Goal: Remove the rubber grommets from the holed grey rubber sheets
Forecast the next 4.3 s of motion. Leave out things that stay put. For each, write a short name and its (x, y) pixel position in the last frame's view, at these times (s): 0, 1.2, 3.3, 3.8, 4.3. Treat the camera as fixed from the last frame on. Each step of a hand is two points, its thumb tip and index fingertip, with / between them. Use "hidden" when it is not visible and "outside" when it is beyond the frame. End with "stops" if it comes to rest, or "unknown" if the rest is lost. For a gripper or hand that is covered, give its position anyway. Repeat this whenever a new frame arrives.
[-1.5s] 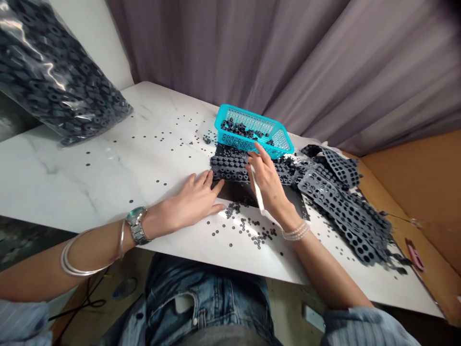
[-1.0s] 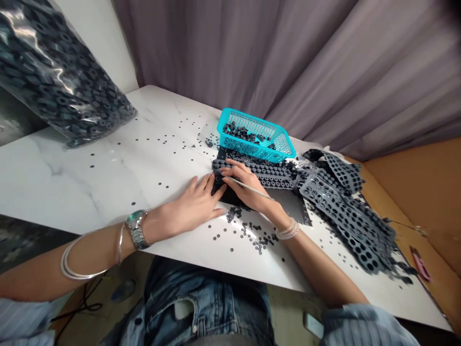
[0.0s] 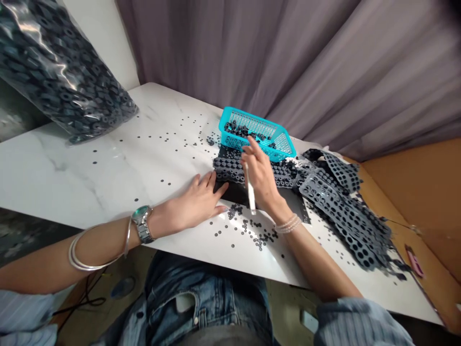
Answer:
grey rubber grommet sheet: (256, 171) (258, 171) hidden (214, 171) (218, 176)
slim white pen-like tool: (250, 189) (245, 190) (316, 174) (294, 178) (305, 182)
right hand: (241, 165)/(231, 164) (224, 180)/(219, 178) (311, 161)/(305, 164) (286, 165)/(283, 168) (289, 169)/(283, 169)

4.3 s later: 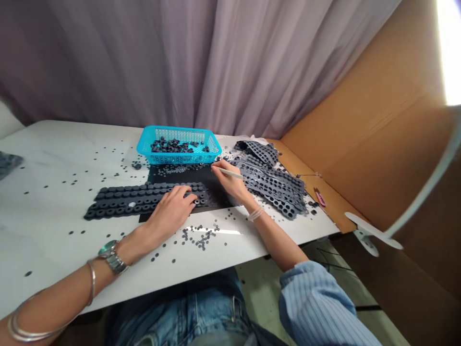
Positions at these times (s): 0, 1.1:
slim white pen-like tool: (230, 173) (221, 206)
left hand: (194, 201)/(197, 198) (203, 209)/(206, 197)
right hand: (213, 167)/(212, 169) (206, 193)/(202, 193)

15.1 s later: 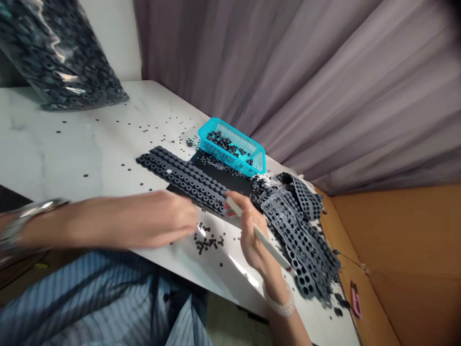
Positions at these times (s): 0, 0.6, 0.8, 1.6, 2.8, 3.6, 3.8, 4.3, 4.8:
slim white pen-like tool: (259, 235) (252, 213) (249, 218) (233, 229) (238, 231) (239, 224) (237, 226) (249, 211) (236, 222)
left hand: (190, 226)/(177, 235) (218, 225)/(227, 214) (216, 220)/(219, 205) (216, 221)/(220, 207) (215, 230)/(217, 217) (215, 234)/(217, 218) (215, 234)/(216, 220) (216, 233)/(221, 221) (211, 228)/(215, 211)
right hand: (246, 212)/(227, 201) (236, 200)/(230, 194) (232, 204)/(225, 197) (225, 205)/(219, 200) (222, 209)/(215, 203) (221, 207)/(215, 201) (219, 207)/(214, 201) (237, 193)/(234, 187) (218, 206)/(212, 201)

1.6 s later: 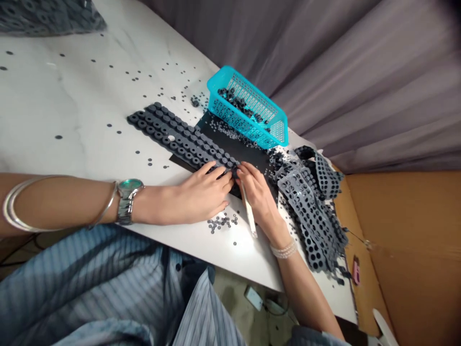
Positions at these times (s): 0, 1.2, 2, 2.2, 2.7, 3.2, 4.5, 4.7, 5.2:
grey rubber grommet sheet: (187, 144) (190, 149) (190, 152) (191, 152) (193, 155) (195, 155) (196, 156) (200, 157) (203, 159)
slim white pen-like tool: (248, 208) (254, 211) (256, 204) (253, 206) (268, 190) (253, 201) (252, 200) (273, 190) (258, 193)
left hand: (229, 199)/(231, 183) (227, 208)/(229, 194) (226, 212)/(229, 195) (226, 212)/(228, 197) (228, 212)/(233, 198) (223, 206)/(226, 188) (225, 207)/(230, 186) (227, 210)/(234, 188) (223, 198)/(223, 180)
right hand: (239, 182)/(231, 175) (235, 186)/(228, 179) (235, 184)/(228, 176) (233, 183)/(226, 176) (255, 168)/(251, 160) (232, 183)/(224, 176) (246, 172)/(239, 163) (260, 169)/(257, 165) (236, 167)/(229, 160)

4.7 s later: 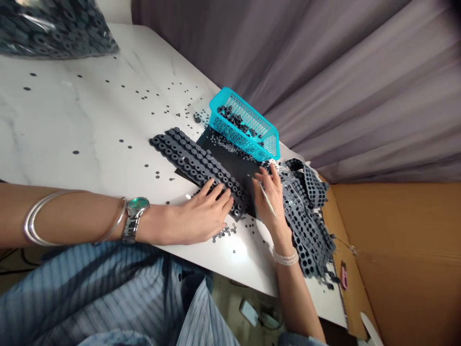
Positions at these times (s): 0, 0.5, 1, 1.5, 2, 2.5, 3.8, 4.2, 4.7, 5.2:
grey rubber grommet sheet: (202, 170) (205, 172) (204, 170) (203, 169) (203, 172) (212, 174) (213, 177) (214, 175) (213, 175) (219, 182)
slim white pen-like tool: (267, 200) (255, 203) (244, 205) (240, 208) (261, 194) (254, 195) (269, 184) (249, 193) (236, 200) (262, 187)
left hand: (226, 219)/(232, 198) (222, 208)/(222, 190) (222, 210)/(221, 190) (221, 213)/(222, 190) (224, 212)/(227, 189) (218, 200)/(218, 181) (221, 206)/(223, 183) (217, 202)/(219, 181) (216, 203)/(219, 181) (223, 207)/(226, 185)
right hand: (256, 181)/(253, 176) (235, 179)/(229, 173) (225, 187)/(219, 180) (222, 185)/(215, 179) (249, 170)/(244, 165) (231, 179)/(224, 175) (244, 168)/(238, 166) (225, 178)/(218, 174) (222, 177)/(215, 173) (252, 168)/(247, 166)

